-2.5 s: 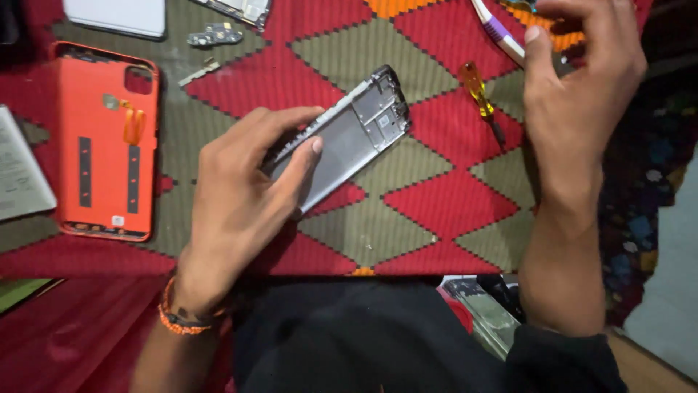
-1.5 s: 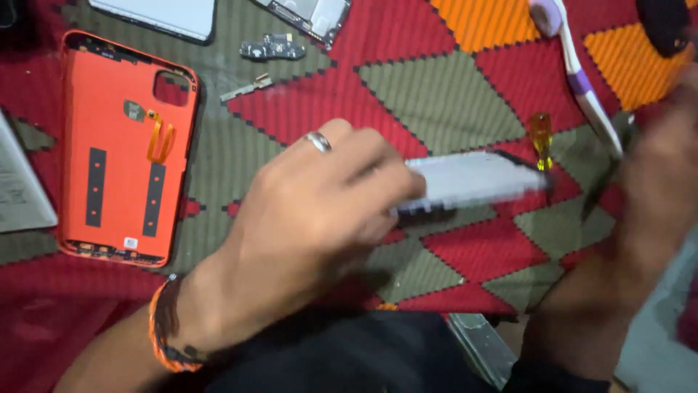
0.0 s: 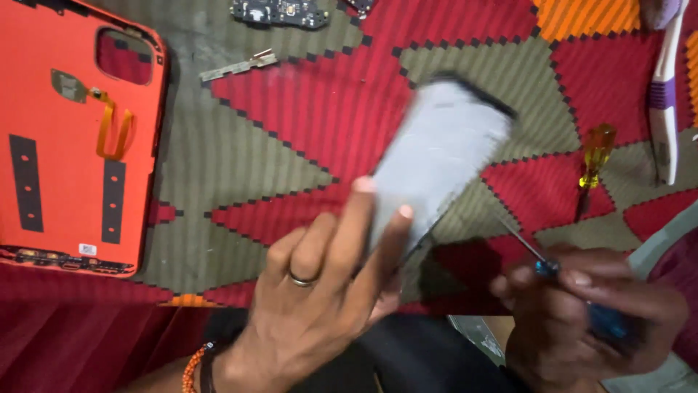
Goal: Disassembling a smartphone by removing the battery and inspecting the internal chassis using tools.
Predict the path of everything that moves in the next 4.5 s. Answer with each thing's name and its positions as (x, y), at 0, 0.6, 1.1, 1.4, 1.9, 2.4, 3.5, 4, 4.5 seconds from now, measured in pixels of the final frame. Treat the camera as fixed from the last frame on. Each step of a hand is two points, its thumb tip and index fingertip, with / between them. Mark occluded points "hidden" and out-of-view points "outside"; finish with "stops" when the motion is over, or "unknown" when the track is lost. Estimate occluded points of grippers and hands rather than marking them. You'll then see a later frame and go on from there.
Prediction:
grey smartphone chassis frame: (431, 169) (420, 173) (427, 171) (427, 172) (422, 174) (421, 174) (433, 269) (436, 250) (351, 218)
blue-handled screwdriver: (567, 286) (450, 206) (448, 207) (444, 204) (442, 200) (468, 206) (626, 198) (594, 197) (512, 243)
left hand: (406, 270)/(397, 208) (403, 242)/(408, 209) (411, 248)/(420, 203) (409, 249)/(428, 203) (400, 253)/(422, 209) (404, 260)/(407, 225) (378, 204)/(378, 221) (363, 313)/(382, 153) (368, 224)/(340, 235)
right hand: (552, 307)/(570, 276) (445, 220)/(451, 187) (447, 218)/(451, 189) (439, 216)/(447, 191) (441, 219)/(443, 189) (469, 212)/(463, 181) (555, 238)/(623, 194) (542, 232)/(590, 183) (447, 266)/(529, 210)

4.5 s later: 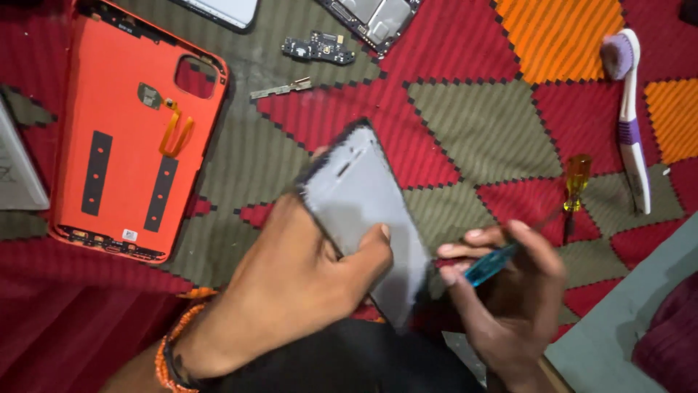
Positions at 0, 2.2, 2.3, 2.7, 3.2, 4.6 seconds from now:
grey smartphone chassis frame: (365, 222) (334, 210) (336, 217) (377, 264) (385, 265) (416, 257)
blue-handled screwdriver: (502, 255) (537, 312) (547, 346) (525, 296) (475, 295) (456, 279)
left hand: (379, 228)/(355, 236) (342, 225)/(288, 155) (344, 260)/(297, 157) (321, 257)/(345, 236) (364, 251)/(368, 245) (409, 233)/(416, 223)
right hand: (445, 277)/(516, 228) (557, 316)/(649, 367) (611, 382)/(593, 369) (505, 285)/(547, 304) (461, 291)/(458, 271) (452, 278)/(461, 268)

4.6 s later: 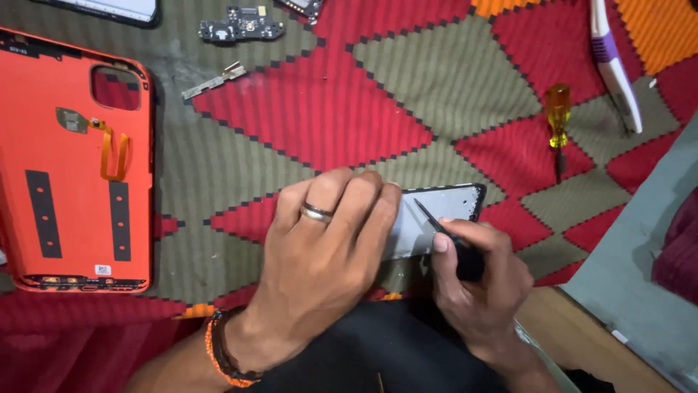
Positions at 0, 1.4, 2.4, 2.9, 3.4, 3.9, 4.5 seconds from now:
grey smartphone chassis frame: (395, 224) (409, 247) (400, 208) (386, 204) (381, 203) (384, 211) (384, 213)
blue-handled screwdriver: (449, 238) (466, 265) (438, 232) (429, 226) (413, 229) (448, 228) (432, 233)
left hand: (383, 200)/(389, 188) (379, 207)/(382, 217) (398, 224)/(398, 196) (381, 257)/(396, 214) (364, 265)/(389, 214) (358, 266)/(390, 230) (364, 263)/(388, 227)
right hand: (444, 238)/(452, 226) (454, 268)/(464, 244) (431, 229)/(435, 220) (425, 225)/(432, 216) (411, 237)/(420, 222) (441, 236)/(453, 222) (433, 231)/(441, 230)

